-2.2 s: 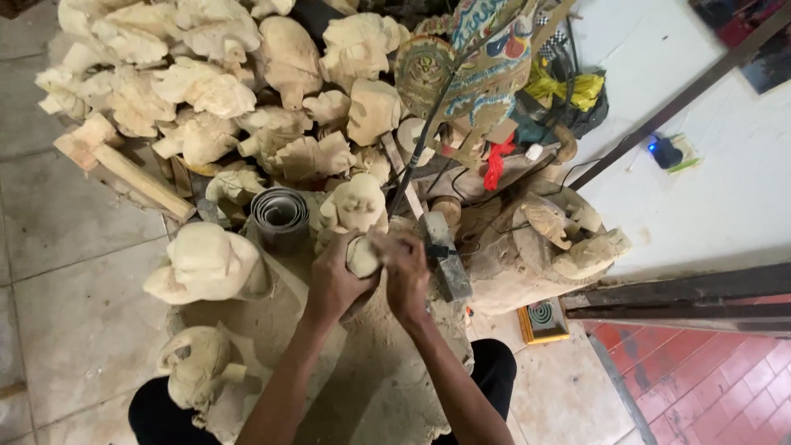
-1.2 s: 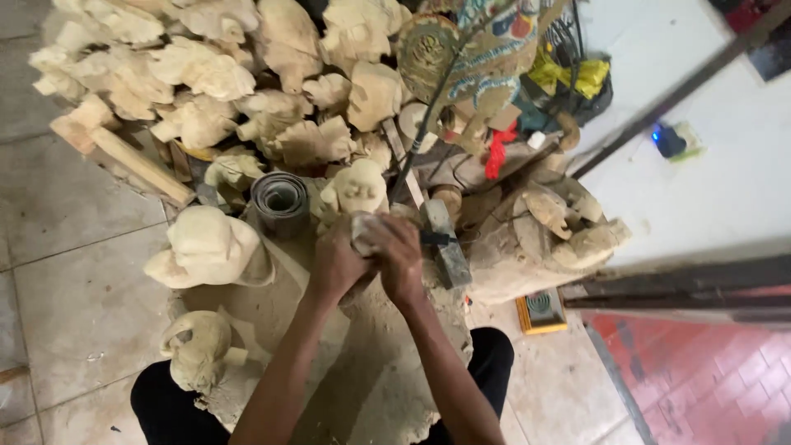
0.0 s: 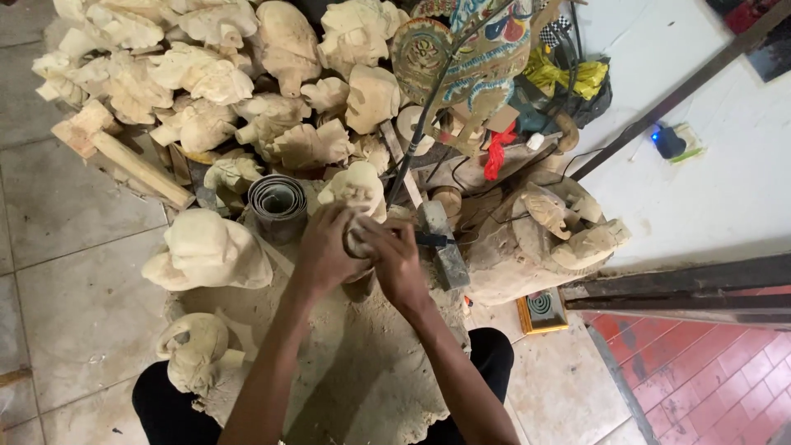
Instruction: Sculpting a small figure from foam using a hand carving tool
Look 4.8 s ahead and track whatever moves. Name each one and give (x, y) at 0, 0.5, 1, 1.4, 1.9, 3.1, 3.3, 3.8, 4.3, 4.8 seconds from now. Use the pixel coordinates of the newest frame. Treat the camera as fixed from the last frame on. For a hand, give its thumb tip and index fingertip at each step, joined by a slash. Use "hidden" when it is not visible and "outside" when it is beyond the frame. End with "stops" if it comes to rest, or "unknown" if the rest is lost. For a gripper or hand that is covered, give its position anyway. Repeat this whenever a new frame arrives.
small folded piece of sandpaper: (360, 230) (372, 225) (370, 222) (373, 226) (368, 231) (352, 216) (356, 212) (367, 221) (389, 215) (411, 279)
black corded rotary carving tool: (430, 240) (430, 240) (430, 240) (430, 240) (430, 240) (430, 240) (430, 240) (430, 240) (430, 240) (402, 235)
right hand: (361, 245)/(357, 233) (354, 258)/(351, 246) (360, 264)/(354, 249) (376, 248)/(368, 239) (374, 234)/(368, 227) (360, 228)/(353, 214) (364, 221)/(360, 215) (380, 209)/(372, 210) (397, 220)/(389, 205) (393, 237)/(396, 224)

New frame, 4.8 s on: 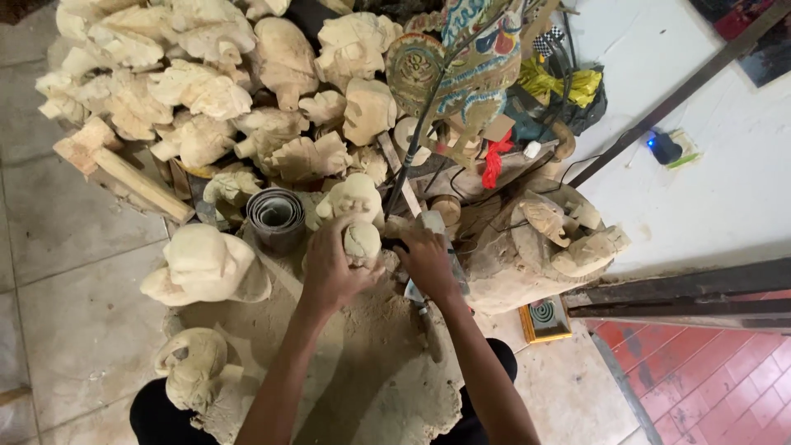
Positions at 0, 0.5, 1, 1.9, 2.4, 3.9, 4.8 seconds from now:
black corded rotary carving tool: (403, 246) (408, 245) (433, 249) (394, 255) (395, 248) (387, 250) (386, 254)
left hand: (383, 269)/(352, 215) (379, 269)/(345, 222) (376, 278)/(352, 217) (379, 270)/(355, 214) (385, 260)/(346, 217) (377, 239)/(353, 199) (370, 247)/(348, 201)
right hand: (395, 247)/(398, 234) (407, 253)/(410, 236) (418, 265)/(424, 238) (412, 280)/(398, 233) (409, 275)/(404, 232) (383, 255)/(383, 235) (381, 258)/(384, 252)

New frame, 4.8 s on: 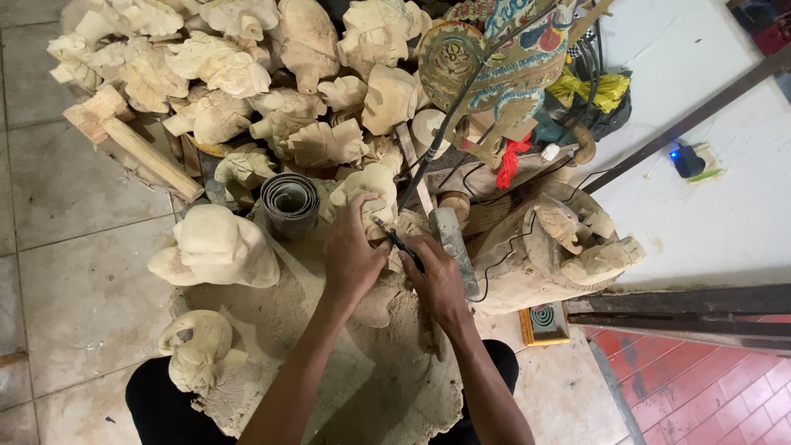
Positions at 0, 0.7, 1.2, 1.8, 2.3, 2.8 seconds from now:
right hand: (397, 254)/(400, 248) (399, 249)/(400, 241) (396, 256)/(398, 247) (409, 250)/(410, 240) (413, 250)/(410, 239) (407, 255)/(406, 245)

